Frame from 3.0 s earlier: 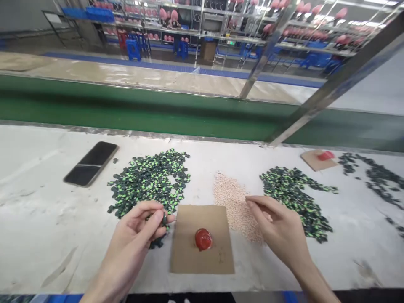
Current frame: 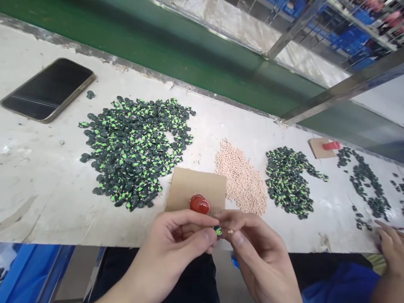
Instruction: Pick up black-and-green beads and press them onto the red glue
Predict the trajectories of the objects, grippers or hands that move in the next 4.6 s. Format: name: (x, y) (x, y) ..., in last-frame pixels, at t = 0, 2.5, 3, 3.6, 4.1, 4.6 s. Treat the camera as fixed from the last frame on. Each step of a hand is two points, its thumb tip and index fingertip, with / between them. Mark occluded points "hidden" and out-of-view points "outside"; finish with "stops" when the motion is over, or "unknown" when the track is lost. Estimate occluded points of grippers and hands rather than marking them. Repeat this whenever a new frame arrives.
tiny pale pink piece: hidden hidden hidden hidden (252, 239) (232, 235)
left hand: (217, 233)/(222, 227) (184, 205)/(179, 194) (74, 159)/(87, 155) (145, 193)/(137, 188) (222, 235)/(263, 238) (226, 232)/(238, 246)

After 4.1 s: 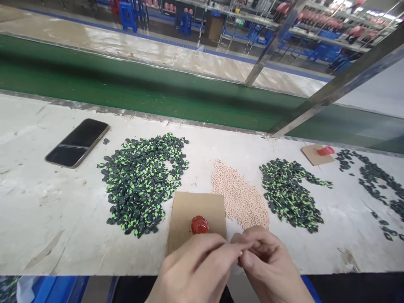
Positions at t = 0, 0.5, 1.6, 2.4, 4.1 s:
black-and-green bead: hidden hidden (182, 230) (212, 255) (216, 256)
tiny pale pink piece: (241, 253) (225, 252) (209, 235) (220, 255) hidden
left hand: (216, 252)/(245, 250) (219, 249)/(230, 261) (182, 233)/(188, 227) (209, 252)/(212, 250) unknown
right hand: (239, 257)/(240, 244) (224, 254)/(222, 255) (216, 235)/(207, 239) (221, 258)/(219, 262) (221, 249)/(222, 248)

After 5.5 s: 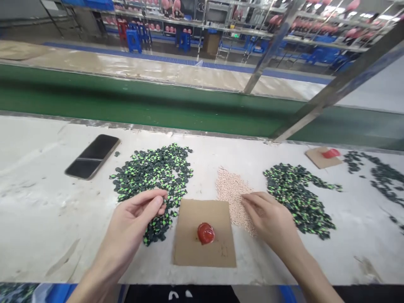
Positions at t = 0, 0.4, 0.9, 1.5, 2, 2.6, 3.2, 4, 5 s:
black-and-green bead: hidden hidden (230, 245) hidden hidden (186, 245) (220, 255) (222, 262) (226, 257)
tiny pale pink piece: hidden hidden hidden (230, 243) (225, 246) (217, 241) (234, 254) hidden hidden
left hand: (168, 195)/(165, 194) (180, 213)/(175, 203) (224, 233)/(239, 241) (220, 244)/(229, 259) (204, 249)/(213, 257) (184, 241)/(190, 247) (221, 253)/(220, 251) (220, 257)/(221, 257) (232, 253)/(225, 257)
right hand: (249, 200)/(241, 201) (253, 200)/(248, 200) (258, 229)/(259, 222) (232, 247)/(232, 247) (226, 245)/(224, 254) (222, 240)/(215, 246) (233, 252)/(233, 256) (227, 261)/(224, 265) (222, 265)/(223, 250)

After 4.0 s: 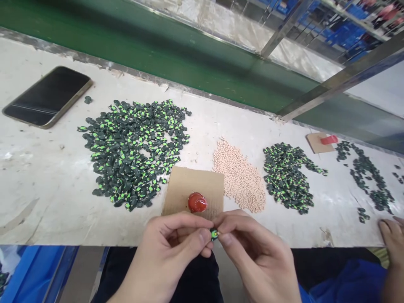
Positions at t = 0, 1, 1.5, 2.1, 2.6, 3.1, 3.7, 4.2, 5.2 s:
black-and-green bead: (214, 234) (224, 231) hidden hidden hidden hidden hidden hidden hidden
black-and-green bead: hidden hidden hidden hidden (143, 167) (196, 191) hidden hidden (172, 211)
tiny pale pink piece: hidden hidden hidden hidden hidden hidden hidden (218, 216) (210, 213)
left hand: (213, 229)/(214, 229) (237, 231)/(219, 230) unknown
right hand: (218, 231)/(217, 238) (214, 237)/(224, 226) (296, 183)/(289, 183) (255, 175)/(248, 172) (250, 173)/(240, 176) (253, 204)/(251, 199) (223, 226)/(239, 215) (216, 218)/(226, 212) (214, 213)/(209, 218)

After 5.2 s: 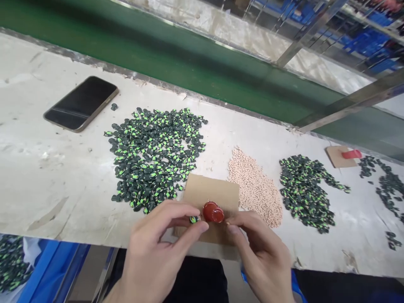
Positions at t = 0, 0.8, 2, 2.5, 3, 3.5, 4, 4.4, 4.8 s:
black-and-green bead: (194, 220) (203, 222) (240, 255) (239, 246) (276, 219) hidden hidden hidden hidden
tiny pale pink piece: (228, 224) (237, 226) (244, 254) (242, 242) hidden hidden hidden hidden hidden
left hand: (196, 217)/(202, 218) (199, 224)/(214, 217) (231, 252)/(253, 256) (247, 247)/(235, 246) (224, 220)/(229, 211) (147, 173)/(147, 171) (153, 174)/(156, 167) (153, 169)/(157, 174) (164, 177)/(155, 180)
right hand: (231, 224)/(227, 229) (237, 225)/(235, 230) (235, 255)/(240, 262) (231, 251)/(245, 243) (266, 229)/(268, 233) (325, 184)/(309, 190) (250, 181)/(240, 182) (255, 181)/(245, 184) (269, 184)/(262, 184)

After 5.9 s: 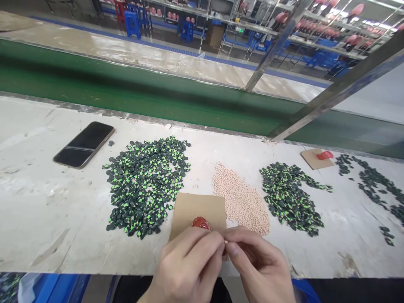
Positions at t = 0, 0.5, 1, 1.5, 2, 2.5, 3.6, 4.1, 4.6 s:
black-and-green bead: hidden hidden hidden (202, 243) (218, 255) (218, 263) (238, 250) hidden hidden
tiny pale pink piece: (226, 242) (213, 234) (212, 234) (227, 242) (225, 253) (221, 262) hidden hidden hidden
left hand: (208, 242)/(227, 248) (182, 238)/(193, 228) (182, 236)/(191, 227) (199, 250)/(202, 242) (213, 254)/(218, 252) (213, 260)/(221, 259) (202, 246)/(206, 234) (162, 203)/(169, 201) (168, 194)/(173, 195)
right hand: (225, 242)/(222, 243) (218, 236)/(214, 242) (215, 235)/(208, 238) (229, 238)/(227, 246) (226, 253)/(224, 256) (220, 259)/(219, 267) (241, 247)/(244, 252) (281, 200)/(278, 201) (240, 200)/(235, 199)

